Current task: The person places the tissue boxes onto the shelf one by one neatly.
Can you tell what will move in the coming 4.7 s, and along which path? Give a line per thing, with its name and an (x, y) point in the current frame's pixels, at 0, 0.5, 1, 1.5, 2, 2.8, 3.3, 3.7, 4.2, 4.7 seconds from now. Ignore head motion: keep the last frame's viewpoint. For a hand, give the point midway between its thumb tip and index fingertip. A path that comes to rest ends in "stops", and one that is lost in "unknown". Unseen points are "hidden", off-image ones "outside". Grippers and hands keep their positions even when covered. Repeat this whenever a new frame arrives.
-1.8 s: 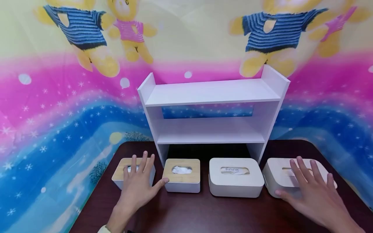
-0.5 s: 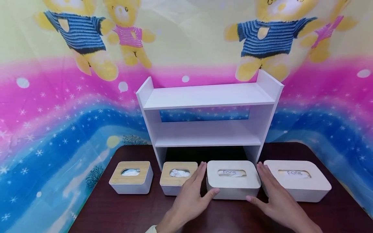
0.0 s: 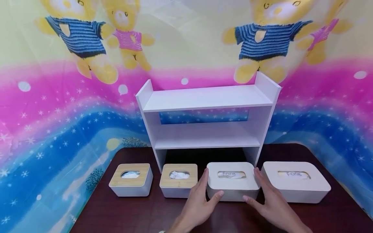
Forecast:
large cream tissue box: (233, 181) (233, 182) (233, 182) (234, 182) (235, 176) (238, 160) (238, 146) (235, 136) (233, 132) (233, 130)
left hand: (216, 179) (216, 180) (214, 182) (214, 183) (215, 176) (215, 159) (215, 145) (215, 136) (214, 130) (213, 129)
right hand: (250, 182) (253, 182) (255, 182) (255, 181) (259, 174) (266, 159) (267, 144) (263, 134) (262, 129) (261, 127)

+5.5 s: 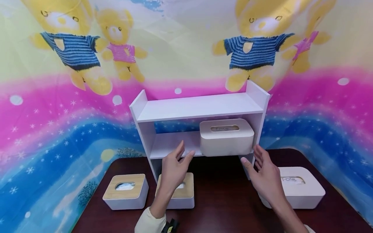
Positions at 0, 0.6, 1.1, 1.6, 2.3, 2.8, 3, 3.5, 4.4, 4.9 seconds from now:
small wood-lidded tissue box: (177, 190) (177, 190) (177, 190) (177, 190) (173, 186) (174, 187) (175, 187) (176, 183) (173, 166) (171, 152)
left hand: (190, 145) (169, 165) (160, 179) (160, 188) (160, 190) (162, 193) (162, 193) (163, 188) (156, 169) (155, 155)
right hand: (252, 151) (231, 167) (211, 180) (197, 188) (191, 190) (192, 189) (192, 189) (194, 183) (193, 164) (192, 151)

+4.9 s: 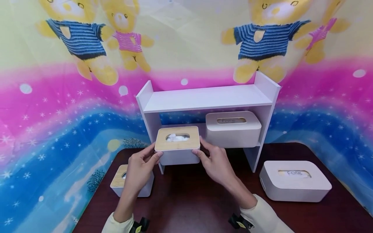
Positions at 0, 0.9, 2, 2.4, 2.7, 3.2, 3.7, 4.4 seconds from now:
small wood-lidded tissue box: (178, 144) (178, 131) (184, 128) stops
small wood-lidded tissue box: (127, 180) (127, 180) (127, 180) (127, 180) (127, 180) (127, 180) (127, 180) (138, 180)
left hand: (161, 147) (162, 133) (161, 139) (152, 152) (141, 159) (121, 168) (114, 175) (122, 182)
right hand: (198, 143) (195, 130) (196, 141) (190, 158) (183, 167) (175, 173) (165, 177) (150, 186)

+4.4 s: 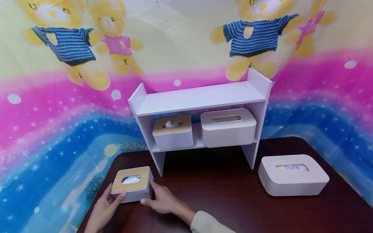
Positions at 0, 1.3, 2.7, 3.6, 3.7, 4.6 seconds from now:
small wood-lidded tissue box: (132, 184) (157, 186) (174, 175) (170, 149) (169, 146) (168, 129)
left hand: (119, 186) (140, 191) (156, 178) (150, 149) (149, 146) (145, 129)
right hand: (148, 189) (173, 184) (192, 174) (191, 146) (191, 143) (190, 124)

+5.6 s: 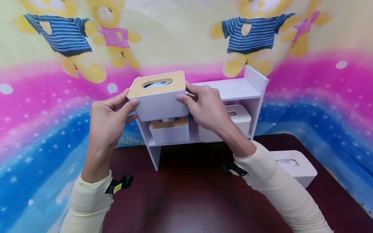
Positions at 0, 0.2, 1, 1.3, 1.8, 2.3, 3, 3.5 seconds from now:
small wood-lidded tissue box: (159, 95) (159, 91) (162, 85) stops
left hand: (135, 91) (136, 87) (141, 79) (141, 79) (136, 87) (147, 122) (179, 150) (198, 155)
right hand: (181, 88) (181, 83) (181, 76) (181, 76) (190, 81) (203, 125) (234, 154) (256, 160)

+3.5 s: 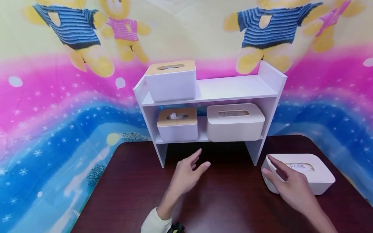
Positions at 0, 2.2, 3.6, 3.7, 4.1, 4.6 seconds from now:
large cream tissue box: (300, 173) (300, 174) (272, 176) (269, 176) (255, 176) (236, 171)
left hand: (208, 155) (277, 175) (250, 173) (246, 173) (232, 174) (214, 172)
right hand: (269, 163) (329, 180) (304, 183) (300, 184) (283, 181) (262, 174)

